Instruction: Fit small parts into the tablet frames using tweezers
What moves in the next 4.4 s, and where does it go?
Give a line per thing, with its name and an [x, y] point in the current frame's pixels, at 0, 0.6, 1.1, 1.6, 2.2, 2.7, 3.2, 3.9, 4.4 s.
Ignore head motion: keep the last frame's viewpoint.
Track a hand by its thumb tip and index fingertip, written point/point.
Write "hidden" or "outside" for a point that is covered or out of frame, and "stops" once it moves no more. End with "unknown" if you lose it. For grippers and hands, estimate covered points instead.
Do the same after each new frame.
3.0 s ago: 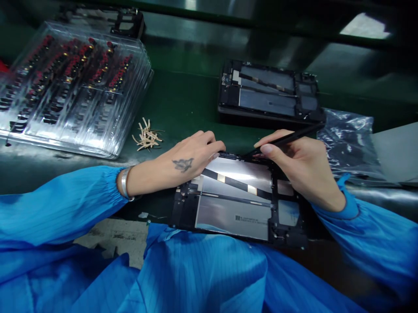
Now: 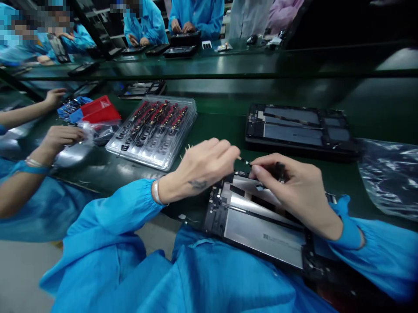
black tweezers: [279, 171] [283, 159] [312, 143] [328, 144] [325, 168] [333, 166] [342, 163] [317, 164] [323, 205]
thin black flex cable: [248, 163] [254, 158] [272, 142] [283, 145] [273, 167] [278, 167] [283, 167] [276, 154] [280, 193]
left hand: [227, 155]/[222, 163] [230, 154]/[229, 155] [267, 161]/[257, 167] [282, 142]/[277, 139] [259, 158]/[256, 164] [182, 225]/[187, 223] [222, 208]/[226, 200] [287, 149]/[268, 156] [252, 198]/[248, 200]
right hand: [253, 167]/[250, 169] [254, 158]/[254, 162] [277, 143]/[276, 149] [282, 146]/[282, 154] [277, 165]/[279, 170] unknown

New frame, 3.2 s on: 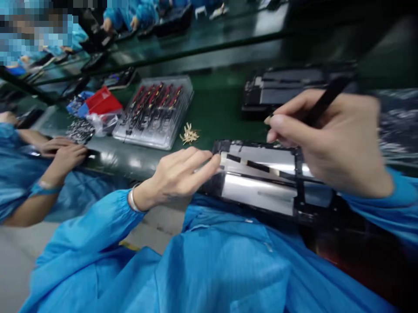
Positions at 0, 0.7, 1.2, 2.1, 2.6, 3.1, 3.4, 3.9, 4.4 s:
black tweezers: [323, 102] [304, 112] [316, 159] [318, 155] [321, 153] [318, 156] [317, 158] [313, 158] [347, 211]
thin black flex cable: [269, 120] [264, 110] [275, 155] [279, 154] [280, 155] [280, 154] [280, 155] [280, 153] hidden
left hand: [217, 168]/[220, 160] [272, 101]/[258, 115] [247, 160]/[245, 165] [255, 155]/[259, 155] [255, 155]/[259, 154] [254, 156]/[267, 150] [253, 157]/[268, 150] [257, 151]/[271, 151] [276, 149]/[293, 149]
right hand: [272, 118]/[276, 123] [263, 116]/[263, 122] [292, 158]/[292, 163] [295, 156]/[299, 161] [300, 155]/[302, 162] [303, 158]/[301, 161] [305, 158]/[302, 163] [302, 159]/[299, 162] outside/[304, 181]

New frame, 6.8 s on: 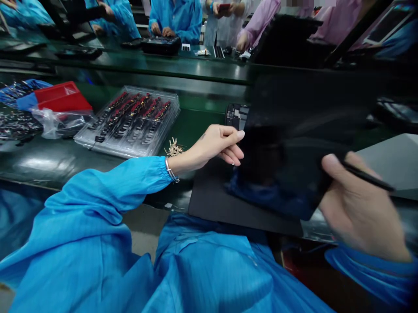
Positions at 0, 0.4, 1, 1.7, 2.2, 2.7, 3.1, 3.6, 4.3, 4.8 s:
black tweezers: [366, 177] [310, 201] [254, 224] [294, 188] [272, 173] [283, 175] [366, 210] [406, 201] [382, 190] [392, 192]
open tablet frame with silver panel: [304, 143] [240, 169] [240, 198] [246, 130] [232, 81] [248, 90] stops
left hand: [247, 132]/[238, 146] [250, 145]/[242, 135] [202, 163]/[202, 156] [203, 112]/[193, 95] [217, 56]/[214, 60] [237, 72]/[241, 71] [272, 167]/[273, 169] [326, 188]/[338, 188] [323, 185]/[339, 181] [323, 185]/[338, 182]

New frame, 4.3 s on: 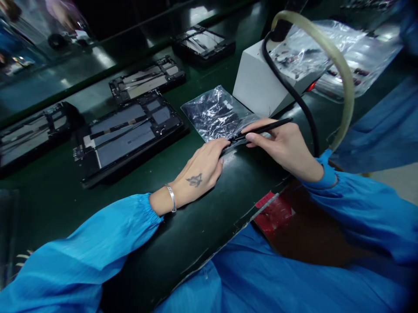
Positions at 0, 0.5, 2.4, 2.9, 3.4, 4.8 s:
black tweezers: [260, 130] [265, 130] [316, 177] [251, 182] [147, 188] [130, 194]
open tablet frame with silver panel: [148, 81] [148, 81] hidden outside [144, 265] [141, 267]
right hand: [245, 136]/[242, 133] [249, 135]/[245, 133] [289, 181]/[292, 170] unknown

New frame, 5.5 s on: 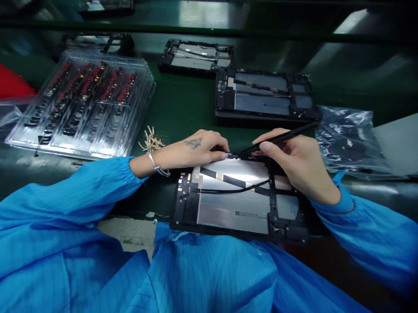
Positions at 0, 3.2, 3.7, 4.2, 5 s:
black tweezers: [278, 139] hidden hidden [274, 139] [253, 156]
thin black flex cable: hidden hidden [136, 61] [246, 130] [228, 153]
left hand: [226, 155]/[228, 158] [87, 93]/[91, 91] [118, 70]/[139, 80] [248, 183]/[247, 175] [218, 144]/[206, 153]

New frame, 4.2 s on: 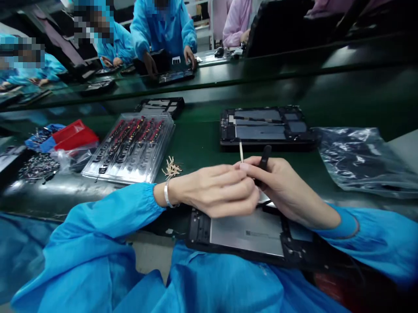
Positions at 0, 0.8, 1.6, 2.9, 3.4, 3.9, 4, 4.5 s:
black tweezers: [264, 162] [251, 176] [258, 161] hidden hidden [287, 174] [295, 167] [278, 163]
thin black flex cable: [242, 156] [231, 175] [230, 168] hidden hidden [231, 194] [242, 184] [243, 168]
left hand: [249, 198]/[248, 192] [221, 168]/[213, 175] [242, 153]/[238, 168] [199, 180]/[208, 183] [168, 242]/[173, 237] [187, 226]/[189, 216] [215, 207]/[209, 196] [247, 160]/[237, 166]
right hand: [237, 167]/[238, 174] [235, 178]/[241, 189] [233, 165]/[235, 173] unknown

